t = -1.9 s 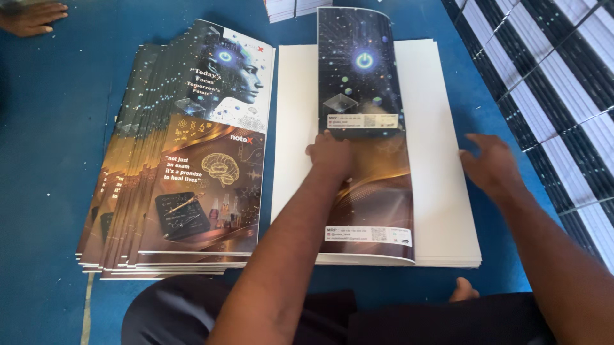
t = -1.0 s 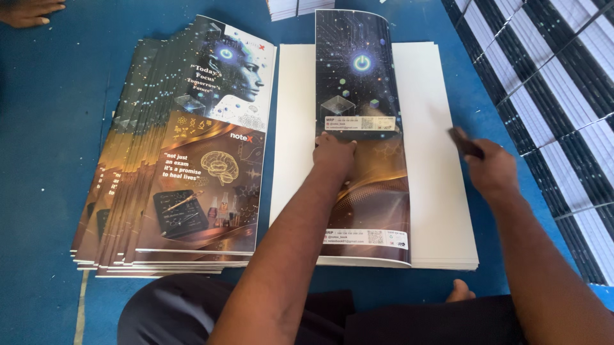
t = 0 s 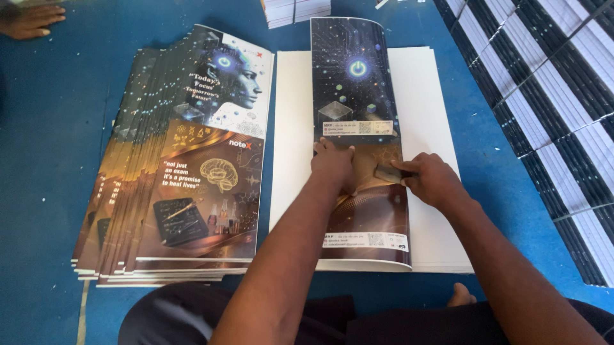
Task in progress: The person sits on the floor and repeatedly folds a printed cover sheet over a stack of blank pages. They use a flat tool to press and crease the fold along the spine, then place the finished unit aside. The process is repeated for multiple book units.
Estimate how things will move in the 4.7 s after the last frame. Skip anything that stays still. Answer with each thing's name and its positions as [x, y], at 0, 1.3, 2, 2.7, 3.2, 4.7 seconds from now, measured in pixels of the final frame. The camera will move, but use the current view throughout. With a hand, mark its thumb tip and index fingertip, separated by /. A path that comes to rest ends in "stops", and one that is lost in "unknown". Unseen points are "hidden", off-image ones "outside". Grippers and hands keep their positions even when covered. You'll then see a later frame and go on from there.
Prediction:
dark brown flat creasing tool: [393, 174] [390, 92] [385, 60] [381, 49] [383, 76] [398, 174]
right hand: [405, 183]/[393, 165] [398, 100]/[394, 87] [397, 73]/[393, 60] [387, 55]/[385, 49] [392, 83]/[384, 73] [407, 180]/[399, 164]

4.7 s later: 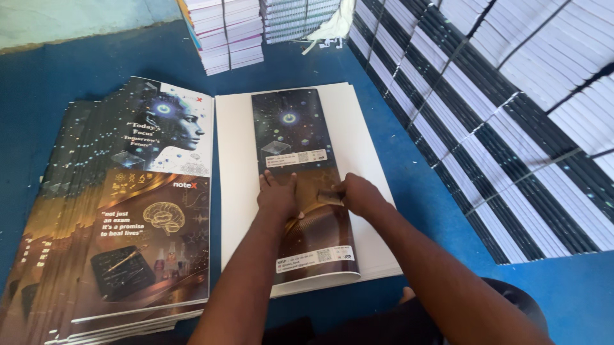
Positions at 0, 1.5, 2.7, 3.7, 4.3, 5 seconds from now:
dark brown flat creasing tool: [334, 197] [347, 264] hidden [417, 205] stops
printed cover with blank pages: [300, 177] [299, 178] [300, 176] [295, 180] [281, 176] [192, 169]
left hand: [302, 220]/[294, 172] [300, 217]/[292, 172] [300, 217]/[292, 171] [338, 197]/[319, 177] [306, 197]/[298, 184] [163, 181]/[153, 154]
right hand: [344, 201]/[335, 188] [357, 258]/[344, 259] [381, 183]/[389, 174] [350, 175]/[334, 201] [352, 180]/[332, 204] [343, 200]/[352, 208]

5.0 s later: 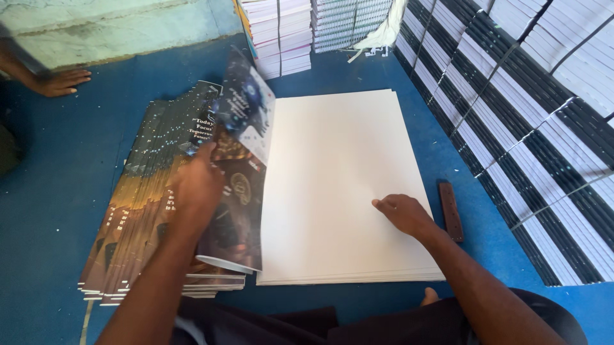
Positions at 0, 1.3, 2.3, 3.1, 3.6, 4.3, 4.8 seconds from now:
printed cover with blank pages: [240, 163] [214, 173] stops
printed cover with blank pages: [341, 182] [341, 184] [342, 181] [344, 179] [343, 176] [363, 182] [369, 183]
left hand: [217, 169]/[211, 146] [213, 204]/[204, 183] [264, 227]/[255, 214] [266, 218]/[258, 209] [264, 212]/[260, 207] [289, 213]/[283, 200] [301, 213]/[295, 200]
right hand: [374, 202]/[383, 212] [413, 199]/[430, 196] [418, 191]/[423, 179] [417, 188]/[425, 175] [423, 186]/[427, 175] [437, 165]/[436, 158] [417, 152]/[414, 144]

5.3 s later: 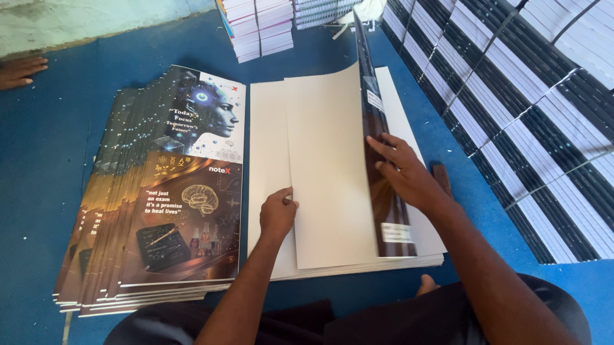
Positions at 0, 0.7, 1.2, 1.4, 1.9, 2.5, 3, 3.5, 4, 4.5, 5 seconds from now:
printed cover with blank pages: [369, 165] [365, 161] [350, 158] [348, 157] [337, 156] [334, 158] [332, 160] stops
left hand: [296, 204]/[290, 189] [298, 204]/[293, 189] [292, 205]/[291, 189] [298, 201]/[302, 195] [307, 190]/[303, 197] [300, 190]/[290, 191] [298, 196]/[289, 191] [297, 198]/[289, 191] [294, 197]/[289, 190] [294, 198]/[289, 189] [289, 195]/[287, 182]
right hand: [378, 165]/[369, 138] [350, 178]/[367, 141] [330, 190]/[345, 151] [327, 188]/[343, 151] [326, 175]/[339, 151] [338, 169]/[352, 138] [333, 173]/[346, 142] [331, 175]/[344, 143] stops

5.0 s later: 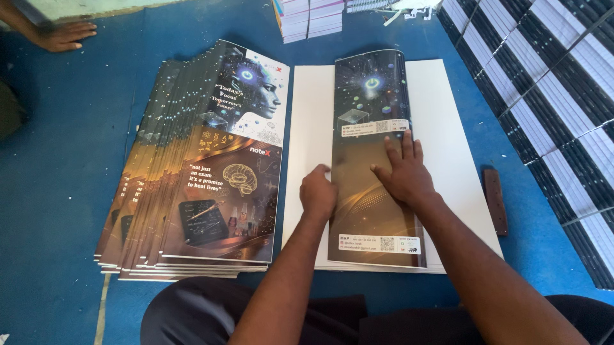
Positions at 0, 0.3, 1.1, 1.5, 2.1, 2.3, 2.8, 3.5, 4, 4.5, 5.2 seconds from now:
dark brown flat creasing tool: [494, 201] [494, 201] [494, 201] [494, 201] [494, 201] [494, 201] [499, 198] [461, 141] [404, 165] [407, 162] [402, 140]
left hand: [329, 183]/[327, 169] [339, 178]/[341, 170] [364, 170]/[357, 154] [369, 170]/[366, 144] [364, 174]/[366, 150] [364, 181]/[364, 155] [364, 184]/[358, 153] [361, 181]/[366, 148] [361, 170]/[366, 149] [363, 180]/[365, 147] [361, 183]/[360, 155]
right hand: [373, 168]/[389, 137] [372, 168]/[387, 139] [372, 170]/[397, 137] [371, 172]/[397, 140] [448, 164]/[455, 155] [470, 174]/[477, 168] [484, 192]/[503, 189] [449, 155]/[450, 140] [402, 175]/[392, 161] [410, 177]/[399, 157] [409, 154]/[397, 141]

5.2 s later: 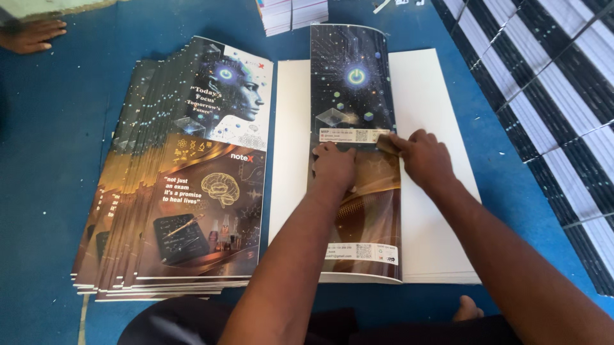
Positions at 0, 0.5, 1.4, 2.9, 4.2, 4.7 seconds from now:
dark brown flat creasing tool: [392, 146] [391, 121] [382, 80] [383, 67] [385, 140] [388, 140]
left hand: [352, 182]/[351, 152] [353, 164]/[355, 150] [351, 187]/[351, 147] [349, 187]/[349, 145] [351, 183]/[350, 141] [352, 179]/[348, 137]
right hand: [402, 151]/[390, 137] [403, 129]/[393, 112] [398, 95]/[393, 79] [397, 81]/[389, 69] [394, 148]/[382, 134] [400, 146]/[391, 132]

